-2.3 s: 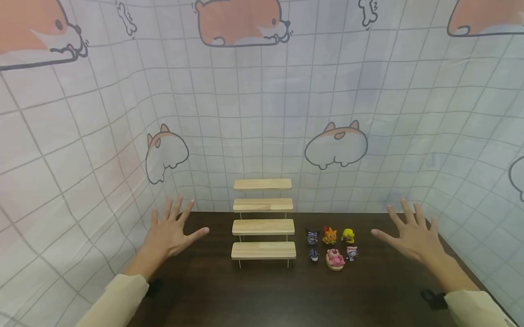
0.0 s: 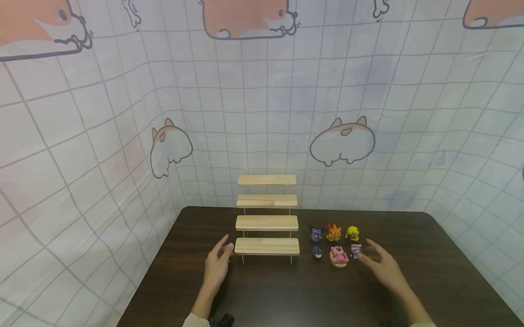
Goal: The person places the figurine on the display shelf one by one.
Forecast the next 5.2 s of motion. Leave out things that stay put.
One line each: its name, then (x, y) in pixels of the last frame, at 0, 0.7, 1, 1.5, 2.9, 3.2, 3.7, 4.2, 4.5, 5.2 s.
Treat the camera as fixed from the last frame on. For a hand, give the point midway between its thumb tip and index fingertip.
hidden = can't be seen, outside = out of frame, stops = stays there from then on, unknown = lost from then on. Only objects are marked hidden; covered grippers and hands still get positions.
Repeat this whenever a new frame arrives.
small pink and lavender figurine: (356, 251) (356, 251) (355, 251) (356, 251) (360, 248) (360, 247) (354, 243) (342, 237) (332, 233) (307, 230)
right hand: (358, 243) (353, 242) (353, 243) (353, 245) (357, 240) (356, 238) (351, 235) (339, 230) (331, 227) (306, 224)

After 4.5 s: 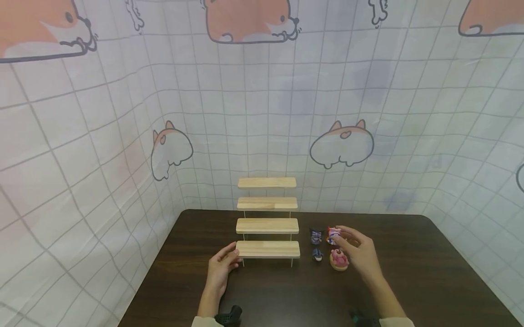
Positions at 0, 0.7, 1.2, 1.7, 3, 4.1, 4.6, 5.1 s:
small pink and lavender figurine: (333, 235) (309, 232) (292, 231) (277, 230) (254, 219) (247, 217) stops
right hand: (332, 229) (307, 226) (290, 226) (275, 223) (254, 213) (247, 211) stops

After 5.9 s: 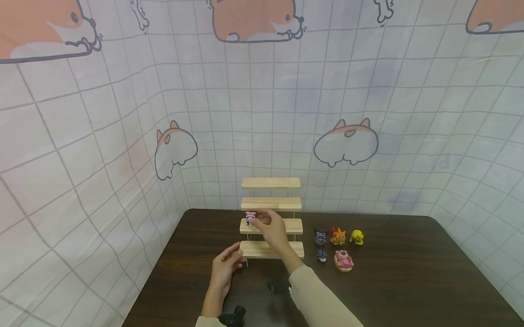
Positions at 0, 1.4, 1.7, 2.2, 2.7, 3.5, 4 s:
right hand: (253, 213) (309, 232) (314, 231) (327, 231) (338, 234) (342, 242) (339, 248)

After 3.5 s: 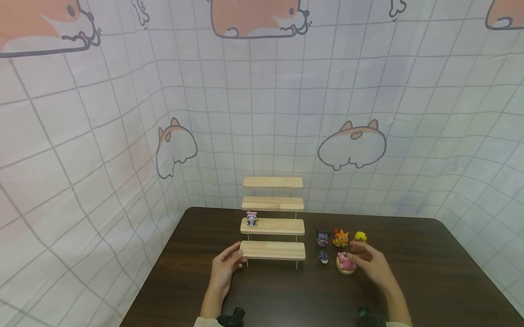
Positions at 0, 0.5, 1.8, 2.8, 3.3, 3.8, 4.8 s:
pink bear figurine on round base: (346, 263) (347, 261) (346, 262) (347, 253) (345, 250) (340, 249) (327, 245)
right hand: (345, 245) (342, 251) (340, 254) (341, 246) (339, 243) (335, 242) (322, 238)

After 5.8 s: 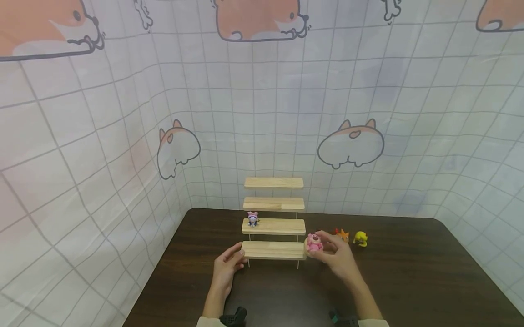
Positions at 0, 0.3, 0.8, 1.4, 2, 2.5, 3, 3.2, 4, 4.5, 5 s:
pink bear figurine on round base: (314, 244) (307, 243) (297, 242) (287, 230) (280, 223) (276, 222) stops
right hand: (310, 239) (304, 239) (293, 236) (284, 225) (276, 217) stops

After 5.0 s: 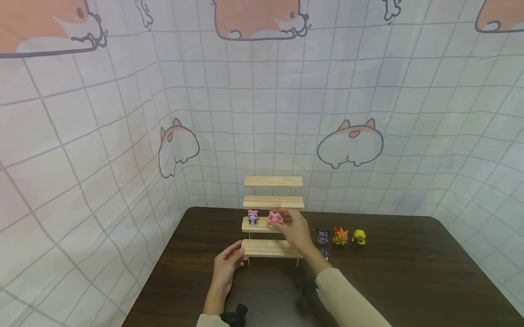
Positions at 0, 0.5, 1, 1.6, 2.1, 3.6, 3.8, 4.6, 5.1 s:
right hand: (273, 214) (285, 229) (320, 239) (330, 244) (324, 245) (319, 248) stops

